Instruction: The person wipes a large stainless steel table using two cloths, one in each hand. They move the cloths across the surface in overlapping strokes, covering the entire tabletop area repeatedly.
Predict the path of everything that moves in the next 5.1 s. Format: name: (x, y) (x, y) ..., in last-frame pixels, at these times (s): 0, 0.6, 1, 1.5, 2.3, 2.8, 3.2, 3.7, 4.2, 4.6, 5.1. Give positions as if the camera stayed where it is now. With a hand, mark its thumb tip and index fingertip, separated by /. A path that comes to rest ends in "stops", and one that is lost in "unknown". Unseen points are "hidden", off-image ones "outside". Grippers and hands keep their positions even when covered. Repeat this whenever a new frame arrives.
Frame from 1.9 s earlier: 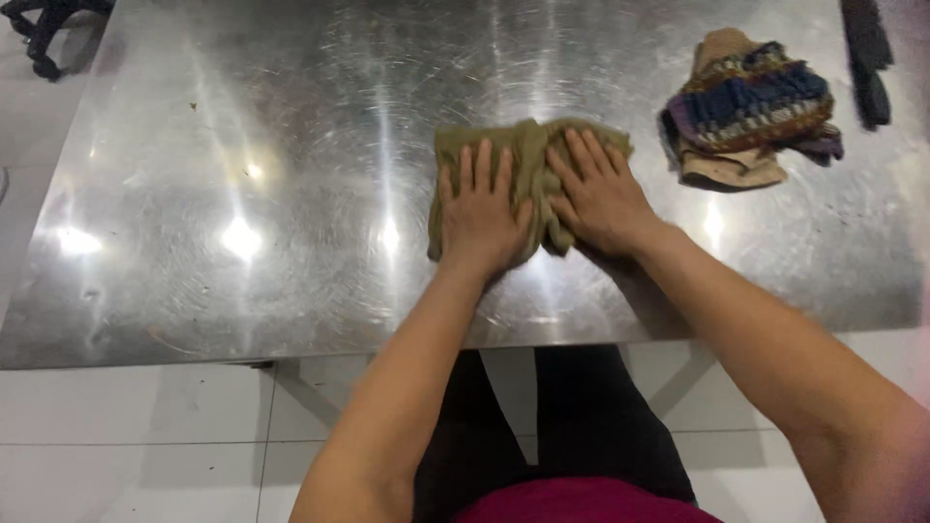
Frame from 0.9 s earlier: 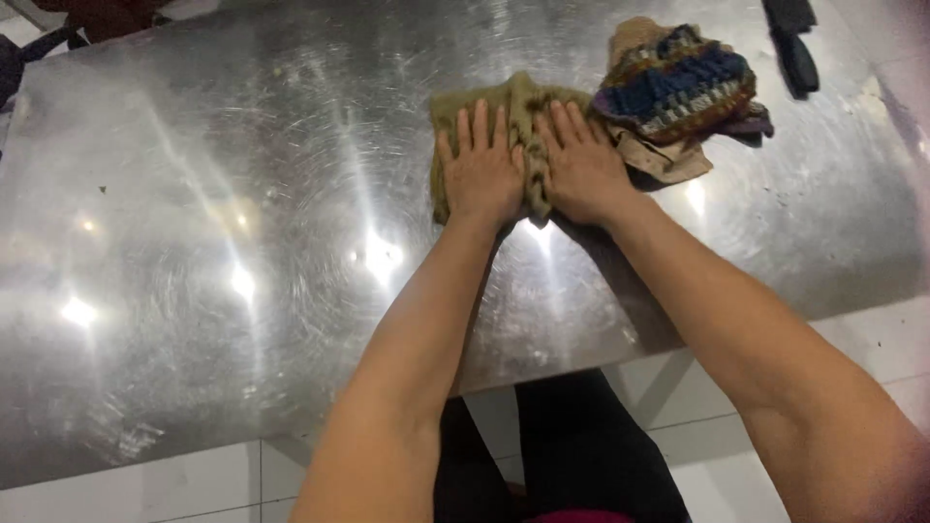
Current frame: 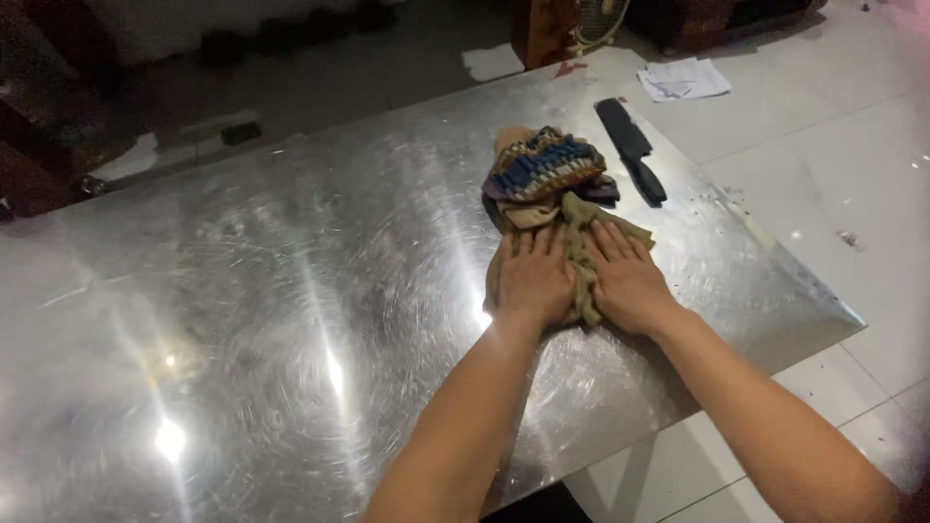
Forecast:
olive green cloth: (570, 261) (411, 407) (403, 393) (389, 406) (436, 397) (324, 295) (338, 464) (315, 449) (263, 411) (277, 505) (287, 336)
left hand: (572, 267)/(564, 232) (413, 428)/(400, 376) (413, 386)/(390, 339) (385, 409)/(380, 357) (432, 419)/(417, 360) (313, 317)/(296, 281) (329, 504)/(305, 440) (300, 454)/(275, 403) (240, 424)/(207, 388) (257, 521)/(227, 457) (270, 331)/(246, 304)
right hand: (594, 281)/(585, 242) (438, 433)/(428, 374) (432, 413)/(422, 351) (417, 440)/(418, 432) (476, 428)/(455, 367) (348, 314)/(332, 275) (392, 500)/(356, 446) (356, 462)/(328, 409) (282, 422)/(276, 368) (324, 513)/(285, 448) (295, 354)/(298, 304)

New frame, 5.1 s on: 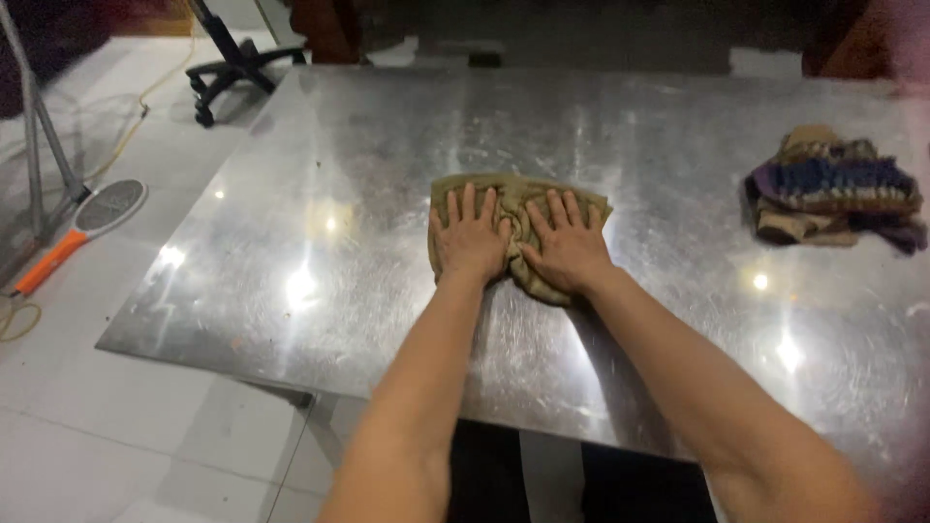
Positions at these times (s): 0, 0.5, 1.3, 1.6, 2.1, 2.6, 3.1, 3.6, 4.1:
olive green cloth: (516, 234) (523, 300) (514, 214) (514, 215) (546, 334) (463, 227) (458, 197) (394, 306) (377, 201)
left hand: (509, 223)/(492, 195) (519, 292)/(503, 249) (505, 213)/(493, 181) (508, 210)/(488, 179) (539, 337)/(519, 281) (456, 218)/(429, 188) (448, 193)/(423, 162) (384, 304)/(358, 261) (372, 192)/(344, 169)
right hand: (520, 250)/(532, 210) (528, 326)/(531, 273) (519, 221)/(529, 185) (525, 220)/(533, 187) (562, 355)/(562, 297) (471, 235)/(471, 200) (463, 206)/(469, 171) (405, 330)/(390, 279) (386, 218)/(387, 184)

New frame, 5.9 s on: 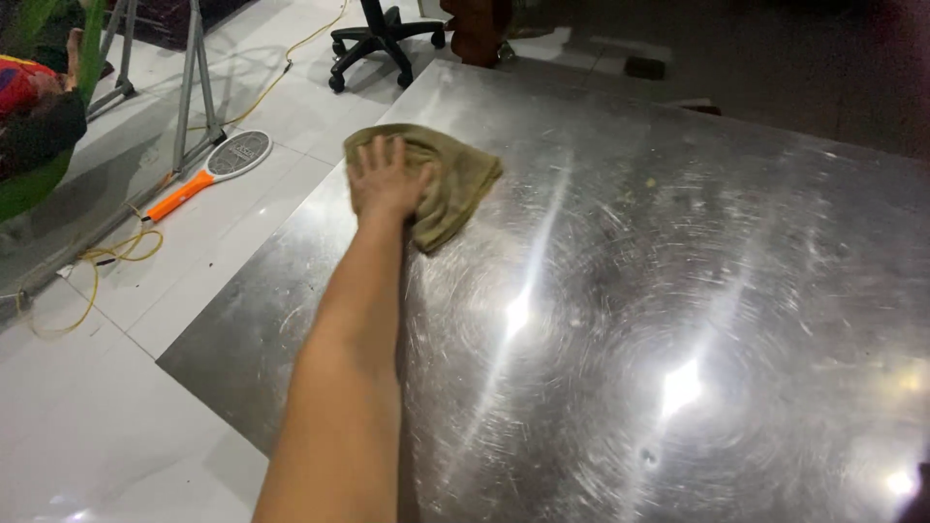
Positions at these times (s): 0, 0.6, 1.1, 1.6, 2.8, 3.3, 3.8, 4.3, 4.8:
olive green cloth: (424, 180) (399, 310) (545, 238) (433, 330) (577, 276) (776, 142) (727, 351) (738, 166) (805, 368)
left hand: (436, 162)/(399, 137) (372, 313)/(350, 262) (569, 237)/(549, 182) (408, 315)/(398, 259) (556, 259)/(546, 202) (826, 135)/(795, 90) (692, 331)/(708, 269) (786, 161)/(756, 112) (784, 365)/(779, 290)

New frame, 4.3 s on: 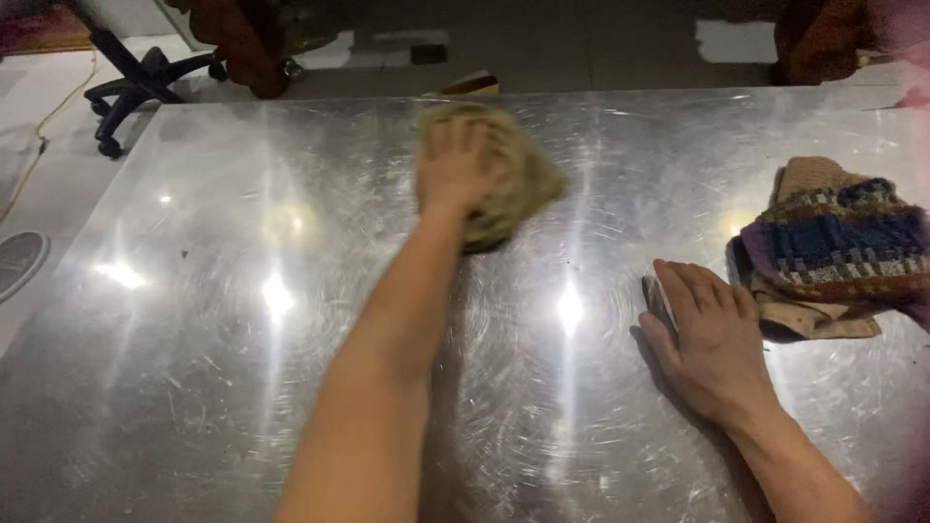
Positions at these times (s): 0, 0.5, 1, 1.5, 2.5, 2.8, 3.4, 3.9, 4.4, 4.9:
olive green cloth: (482, 174) (545, 353) (546, 228) (570, 353) (545, 263) (453, 363) (505, 311) (389, 196) (450, 135) (512, 115)
bundle of blue patterned and tan cloths: (834, 250) (834, 250) (834, 250) (834, 250) (834, 250) (834, 250) outside (845, 173) (612, 116) (645, 111)
left hand: (511, 163)/(482, 123) (526, 357)/(513, 289) (531, 221)/(509, 177) (547, 373)/(538, 297) (524, 287)/(508, 225) (417, 390)/(408, 321) (571, 364)/(546, 275) (439, 200)/(407, 159) (490, 146)/(469, 111) (555, 128)/(541, 98)
right hand: (647, 321)/(659, 267) (635, 291)/(650, 247) (539, 230)/(557, 184) (573, 379)/(579, 299) (557, 265)/(564, 208) (688, 282)/(791, 206) outside/(782, 469) (777, 180)/(824, 150) (573, 140)/(575, 102) (612, 128)/(622, 98)

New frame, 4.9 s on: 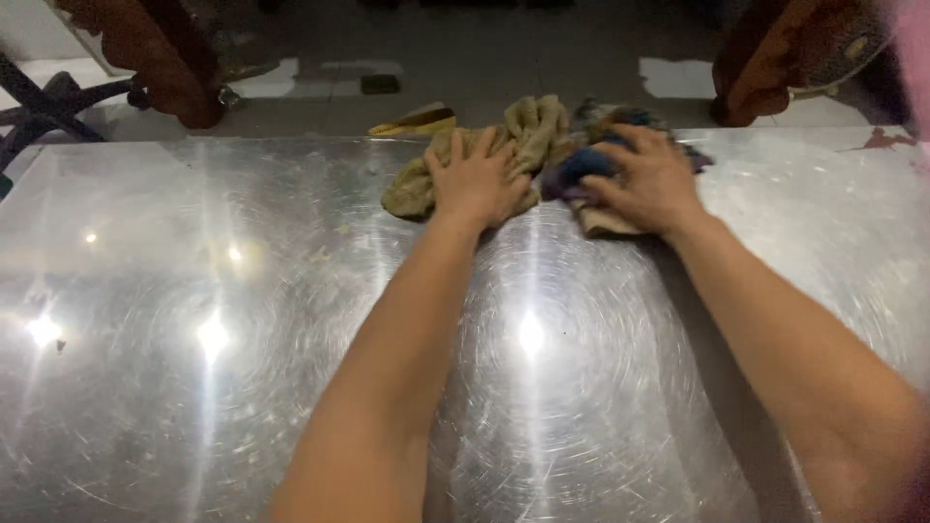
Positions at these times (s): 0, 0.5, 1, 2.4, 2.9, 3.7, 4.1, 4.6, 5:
olive green cloth: (482, 163) (488, 268) outside (373, 496) (365, 515) (389, 485) (404, 497) (377, 496) (413, 493)
bundle of blue patterned and tan cloths: (622, 167) (636, 301) outside outside outside outside (801, 360) outside outside
left hand: (528, 178)/(512, 146) (553, 310)/(535, 265) outside/(469, 519) outside/(431, 479) outside/(424, 499) outside/(445, 460) outside/(457, 458) outside/(433, 462) outside/(456, 455)
right hand: (585, 178)/(594, 148) (569, 299)/(582, 259) outside/(546, 513) outside/(482, 499) outside/(484, 514) outside (702, 326)/(725, 283) outside (750, 453)/(767, 409)

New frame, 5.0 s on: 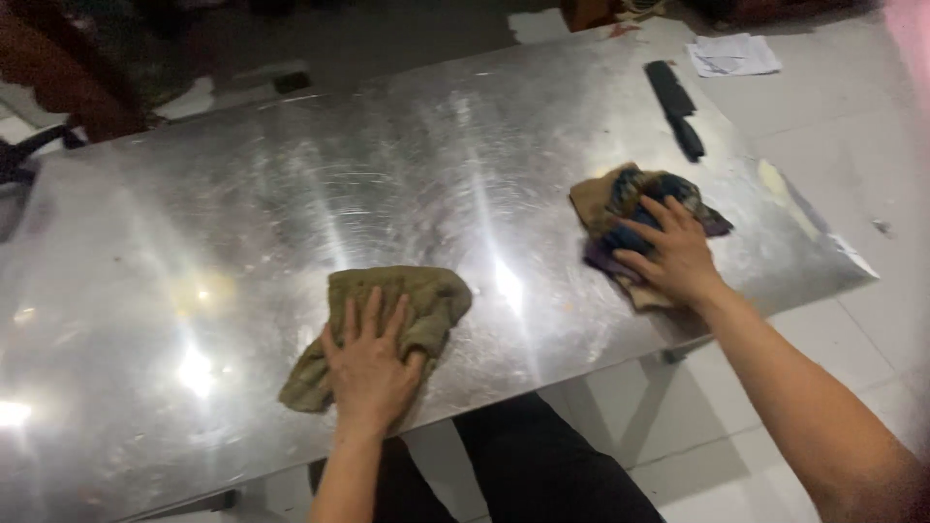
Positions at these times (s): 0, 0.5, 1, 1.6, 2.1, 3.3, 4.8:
olive green cloth: (381, 331) (371, 333) (408, 302) (362, 305) (243, 286) (246, 275) (273, 386)
bundle of blue patterned and tan cloths: (645, 230) (460, 273) (633, 201) (567, 290) (576, 171) (526, 171) (553, 269)
left hand: (417, 357)/(407, 299) (407, 354)/(399, 294) (449, 323)/(435, 263) (393, 327)/(378, 264) (287, 270)/(241, 243) (290, 259)/(236, 240) (310, 406)/(277, 355)
right hand: (616, 255)/(620, 222) (458, 312)/(450, 286) (609, 234)/(610, 197) (568, 340)/(549, 301) (535, 197)/(546, 161) (498, 162)/(499, 136) (547, 259)/(539, 232)

